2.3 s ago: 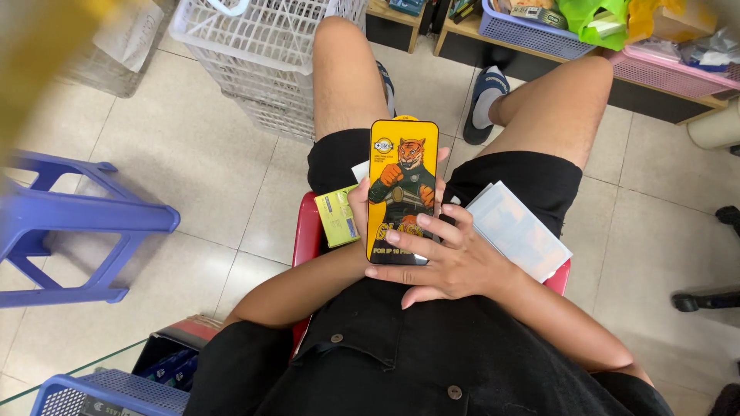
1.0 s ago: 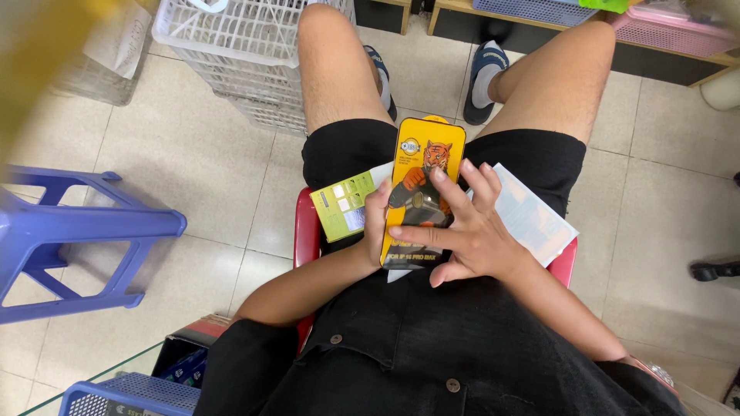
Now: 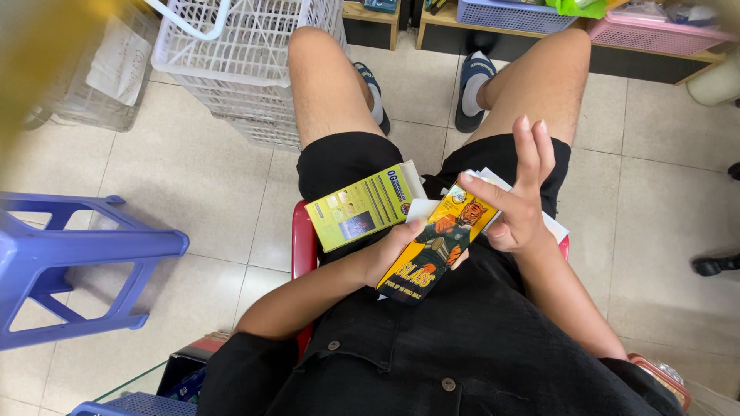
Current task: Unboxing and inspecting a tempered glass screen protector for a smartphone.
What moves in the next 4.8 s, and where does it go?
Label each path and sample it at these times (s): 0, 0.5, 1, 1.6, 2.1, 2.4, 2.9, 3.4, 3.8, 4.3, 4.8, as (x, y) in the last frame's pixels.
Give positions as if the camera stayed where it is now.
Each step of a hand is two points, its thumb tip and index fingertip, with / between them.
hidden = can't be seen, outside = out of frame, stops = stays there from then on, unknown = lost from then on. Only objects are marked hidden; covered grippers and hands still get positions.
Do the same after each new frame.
yellow-green cardboard box: (363, 207) (363, 207) (363, 207) (363, 207) (363, 207) (363, 207) (378, 200) (381, 192) (386, 184) (398, 197) (407, 197)
yellow tiger-print screen protector: (441, 239) (493, 220) (567, 219) (518, 197) (464, 215) (421, 219) (486, 176) (472, 182) (489, 214) (451, 198) hidden
translucent white sleeve: (421, 211) (414, 223) (419, 223) (409, 213) (419, 216) (413, 220) (486, 176) (472, 182) (489, 214) (451, 198) hidden
left hand: (416, 216)/(463, 238) (411, 239)/(452, 198) (412, 211)/(426, 208) (414, 217)/(411, 196) (421, 223)/(414, 209) (424, 225)/(421, 211) (398, 231)/(397, 166) (400, 225)/(398, 150) (410, 211)/(396, 147) (419, 224)/(423, 159) (416, 236)/(432, 159)
right hand: (500, 232)/(461, 175) (565, 193)/(577, 184) (637, 207)/(662, 205) (598, 193)/(627, 192) (517, 242)/(534, 212) (438, 266)/(451, 220) (534, 183)/(556, 183) (514, 193)/(534, 194) (549, 240)/(578, 233) (477, 217)/(500, 203) (468, 213)/(473, 167)

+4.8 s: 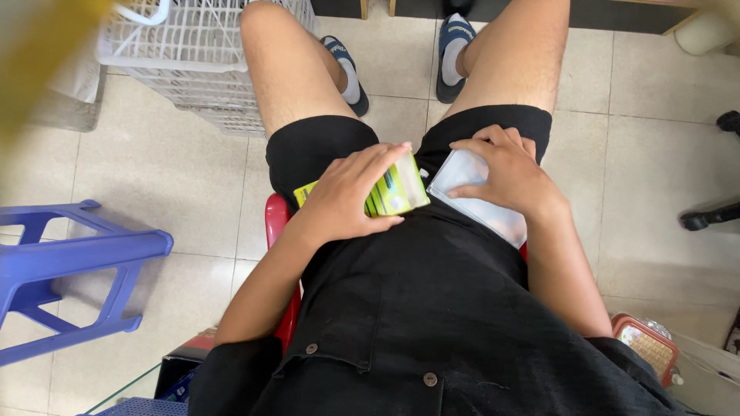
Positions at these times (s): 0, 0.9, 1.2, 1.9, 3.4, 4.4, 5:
yellow-green cardboard box: (379, 191) (324, 209) stops
yellow tiger-print screen protector: (480, 202) (469, 204) (429, 232) (370, 195) (423, 212) (344, 170) (359, 167)
translucent white sleeve: (480, 202) (469, 204) (429, 232) (370, 195) (382, 199) (301, 141) (317, 138)
left hand: (397, 226)/(407, 145) (444, 249)/(428, 174) (443, 259)/(429, 227) (367, 223)/(399, 153) (384, 225)/(419, 199) (307, 154)/(367, 132) (323, 152)/(373, 140)
right hand: (451, 197)/(454, 148) (470, 143)/(482, 134) (435, 163)/(443, 154) (432, 185)/(437, 157) (478, 155)/(519, 116) (353, 276)/(322, 247) (366, 265)/(342, 237)

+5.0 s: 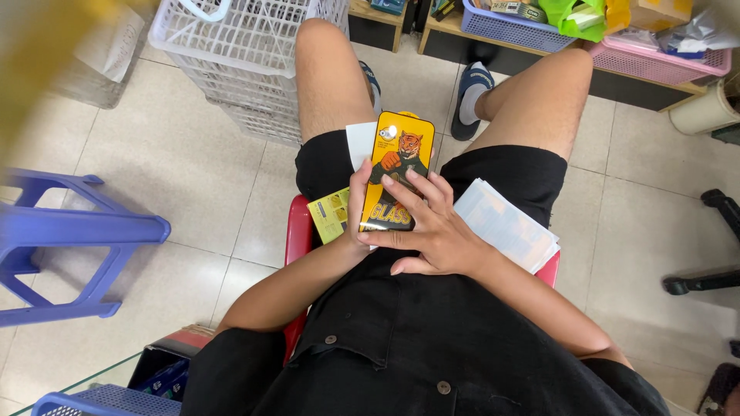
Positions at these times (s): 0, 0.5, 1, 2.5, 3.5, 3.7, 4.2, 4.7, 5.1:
yellow-green cardboard box: (331, 215) (331, 215) (331, 215) (331, 215) (331, 215) (331, 215) (331, 215) (378, 216) (398, 200)
yellow tiger-print screen protector: (397, 177) (402, 180) (404, 179) (447, 211) (511, 202) (510, 206) (428, 230) (488, 202) (504, 207)
translucent white sleeve: (361, 144) (364, 148) (369, 149) (420, 212) (420, 206) (425, 214) (421, 230) (488, 202) (504, 207)
left hand: (362, 159)/(411, 155) (368, 162)/(411, 158) (368, 163)/(408, 158) (417, 214)/(422, 209) (411, 206)/(410, 197) (414, 210)/(410, 200) (414, 228)/(413, 214) (400, 245)/(407, 195) (411, 218)/(411, 149)
right hand: (389, 272)/(369, 242) (398, 262)/(375, 228) (411, 250)/(379, 214) (490, 210)/(492, 201) (587, 209)/(605, 202) (574, 204)/(604, 192) (440, 249)/(456, 216) (523, 196)/(538, 197) (545, 228)/(576, 227)

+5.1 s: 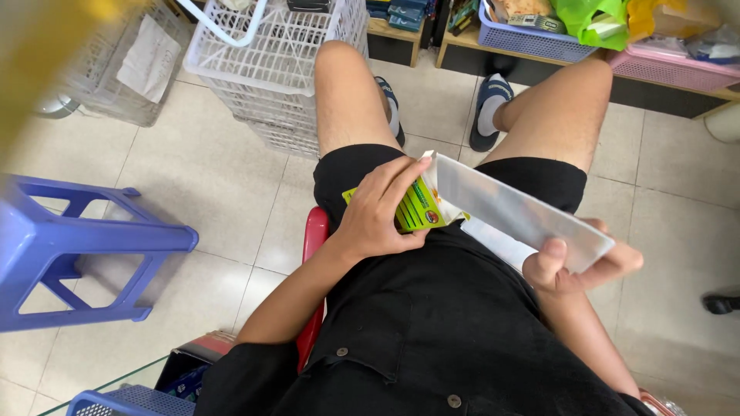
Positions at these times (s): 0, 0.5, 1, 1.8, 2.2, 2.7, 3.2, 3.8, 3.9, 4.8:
yellow-green cardboard box: (409, 205) (417, 208) (429, 207) (371, 214) (360, 291) stops
yellow tiger-print screen protector: (518, 213) (494, 225) hidden hidden hidden hidden hidden hidden hidden hidden
translucent white sleeve: (518, 213) (494, 225) hidden hidden hidden hidden hidden hidden hidden hidden
yellow tiger-print screen protector: hidden hidden (515, 236) (524, 225) (422, 236) (438, 264) (451, 272) (456, 248) (451, 243) (421, 213)
translucent white sleeve: hidden hidden (515, 236) (524, 225) (422, 236) (435, 266) (436, 276) (432, 246) (431, 245) (382, 201)
left hand: (423, 223)/(423, 155) (433, 227)/(444, 181) (436, 241)/(440, 170) (449, 236)/(463, 211) (459, 288)/(403, 210) (432, 303)/(463, 250) (431, 314)/(465, 266) (435, 259)/(480, 240) (419, 258)/(475, 241) (382, 209)/(442, 184)
right hand: (560, 234)/(593, 233) (517, 235)/(548, 218) (490, 207)/(499, 179) (539, 201)/(549, 190) (468, 197)/(486, 194) (451, 266)/(463, 260) (482, 268)/(493, 261) (510, 208)/(512, 202) (505, 208)/(508, 202) (409, 310)/(391, 288)

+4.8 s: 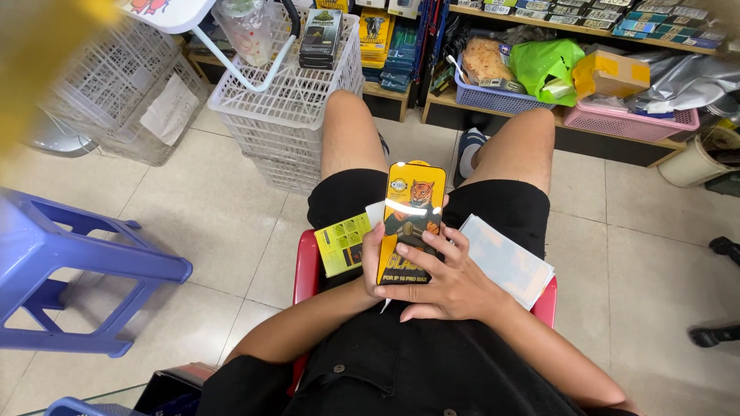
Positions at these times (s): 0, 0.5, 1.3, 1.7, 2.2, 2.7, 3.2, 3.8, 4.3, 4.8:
yellow-green cardboard box: (345, 244) (345, 244) (345, 244) (345, 244) (345, 244) (345, 244) (345, 244) (345, 244) (345, 244) (418, 192)
yellow tiger-print screen protector: (410, 225) (420, 218) (437, 239) (447, 251) (456, 258) (561, 251) (521, 256) (507, 235) (452, 237) (479, 214)
translucent white sleeve: (376, 214) (385, 210) (409, 221) (421, 233) (431, 246) (426, 214) (428, 240) (427, 234) (428, 238) (479, 214)
left hand: (375, 220)/(428, 200) (383, 215)/(428, 215) (407, 225)/(445, 229) (420, 237)/(467, 250) (431, 250)/(464, 265) (423, 230)/(426, 219) (426, 237)/(428, 228) (428, 234)/(425, 223) (434, 237)/(429, 225) (425, 215)/(422, 196)
right hand: (401, 320)/(384, 295) (414, 316)/(392, 277) (446, 288)/(417, 240) (489, 261)/(462, 207) (489, 243)/(497, 213) (628, 253)/(630, 243) (588, 256)/(602, 249) (568, 239)/(587, 229) (486, 247)/(490, 232) (494, 229)/(505, 221)

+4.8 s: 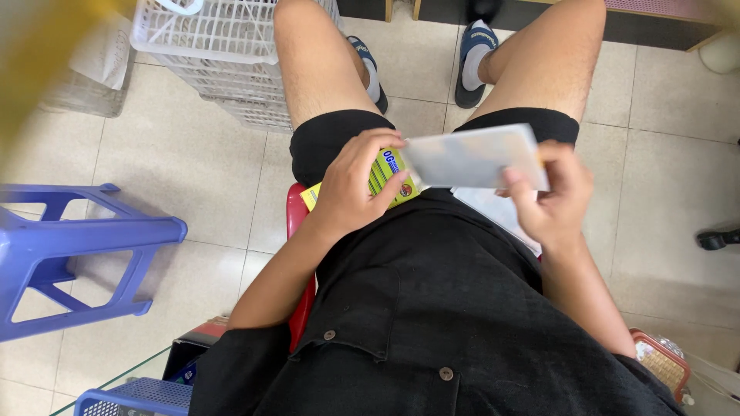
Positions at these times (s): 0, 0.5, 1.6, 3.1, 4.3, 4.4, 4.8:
yellow-green cardboard box: (379, 179) (386, 173) (385, 181) (354, 189) (363, 186) stops
yellow tiger-print screen protector: (474, 159) (500, 152) (481, 200) hidden hidden hidden hidden
translucent white sleeve: (474, 159) (500, 152) (481, 200) hidden hidden hidden hidden
screen protector in white sleeve: hidden hidden hidden (516, 179) (424, 230) (425, 237) (430, 241)
left hand: (407, 170)/(402, 147) (412, 192)/(403, 131) (418, 203)/(413, 142) (426, 198)/(433, 168) (415, 266)/(455, 208) (419, 269)/(455, 215) (420, 276)/(455, 222)
right hand: (492, 176)/(505, 168) (531, 173)/(560, 155) (519, 216)/(550, 200) (540, 136)/(548, 127) (449, 237)/(463, 223) (454, 236)/(466, 224) (470, 250)/(479, 237)

